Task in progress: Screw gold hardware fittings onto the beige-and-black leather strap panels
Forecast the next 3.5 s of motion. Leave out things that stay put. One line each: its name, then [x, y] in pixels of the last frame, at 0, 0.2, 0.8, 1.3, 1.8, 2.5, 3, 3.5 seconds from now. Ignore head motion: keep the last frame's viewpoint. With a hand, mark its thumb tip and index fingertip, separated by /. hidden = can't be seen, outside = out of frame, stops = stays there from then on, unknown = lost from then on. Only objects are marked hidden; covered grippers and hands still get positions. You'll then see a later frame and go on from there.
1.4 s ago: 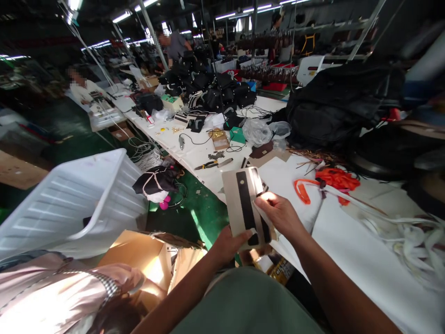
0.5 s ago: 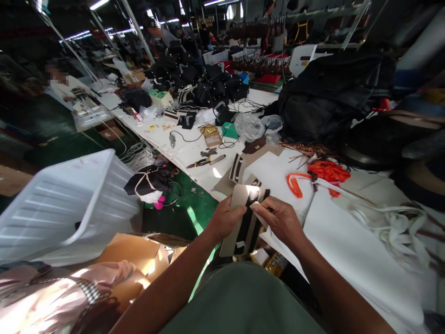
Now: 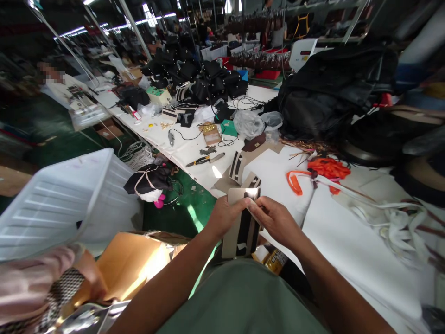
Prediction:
beige panel with black stripes: [241, 221] [241, 223] [206, 234] [205, 231] [207, 218] [198, 218] [194, 245] [180, 283]
curved beige panel with black stripes: [251, 182] [251, 182] [251, 182] [251, 182] [251, 182] [251, 182] [251, 182] [222, 230]
beige panel with black stripes: [236, 166] [236, 166] [236, 166] [236, 166] [236, 166] [236, 166] [238, 168] [206, 199]
left hand: [252, 200]/[250, 205] [252, 203]/[250, 206] [205, 214]/[204, 215] [205, 215]/[204, 217] [209, 204]/[209, 206] [199, 205]/[201, 208] [192, 235]/[194, 236] [150, 280]/[164, 270]
right hand: [249, 206]/[258, 216] [250, 207]/[261, 217] [253, 220]/[255, 231] [258, 221]/[262, 222] [258, 220]/[266, 228] [244, 181]/[244, 185] [235, 174]/[236, 178] [208, 200]/[207, 196]

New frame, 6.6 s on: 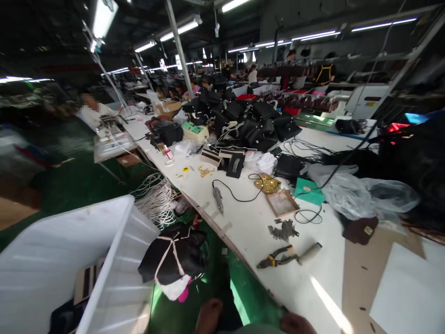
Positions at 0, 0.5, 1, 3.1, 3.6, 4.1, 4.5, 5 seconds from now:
beige-and-black leather panel with wrapped handle: [235, 164] [235, 164] [235, 164] [195, 201] [189, 203] [185, 197] [163, 192] [167, 193]
left hand: [228, 288]/[226, 291] [204, 215]/[202, 219] [206, 183]/[202, 187] [187, 179]/[194, 181] [179, 182]/[185, 182] [178, 181]/[182, 183] [159, 179]/[162, 181] [162, 181]/[165, 182]
right hand: [268, 310]/[271, 317] [219, 199]/[211, 194] [231, 156]/[232, 157] unknown

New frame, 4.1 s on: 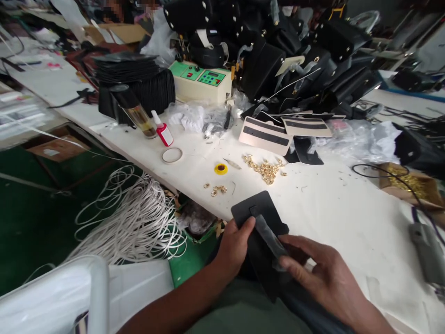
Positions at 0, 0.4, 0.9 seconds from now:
beige-and-black leather panel with wrapped handle: [263, 243] [194, 242] [203, 239]
left hand: [254, 216]/[254, 214] [184, 220]/[184, 213] [191, 220]/[194, 214]
right hand: [281, 253]/[278, 238] [226, 191]/[226, 189] [223, 192]/[225, 194]

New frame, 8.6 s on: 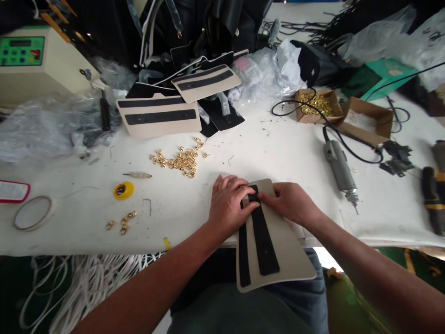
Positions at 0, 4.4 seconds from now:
beige-and-black leather panel with wrapped handle: [268, 237] [264, 225]
right hand: [260, 194]/[274, 204] [258, 197]/[261, 201]

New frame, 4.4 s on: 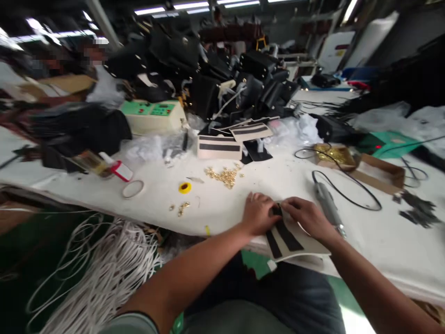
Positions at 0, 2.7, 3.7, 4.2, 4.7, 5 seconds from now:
beige-and-black leather panel with wrapped handle: [289, 235] [283, 211] [282, 210] [282, 209] [289, 225] [288, 232]
black leather handbag with gold clasp: hidden [199, 137] [266, 122] [307, 47] hidden hidden
grey electric screwdriver: [328, 206] [328, 206] [328, 206] [328, 206] [328, 206] [340, 211]
right hand: [286, 206]/[288, 214] [243, 164]/[237, 155] [290, 121]/[286, 124] [313, 72]/[308, 78] [324, 177]/[322, 177] [327, 193]/[326, 190]

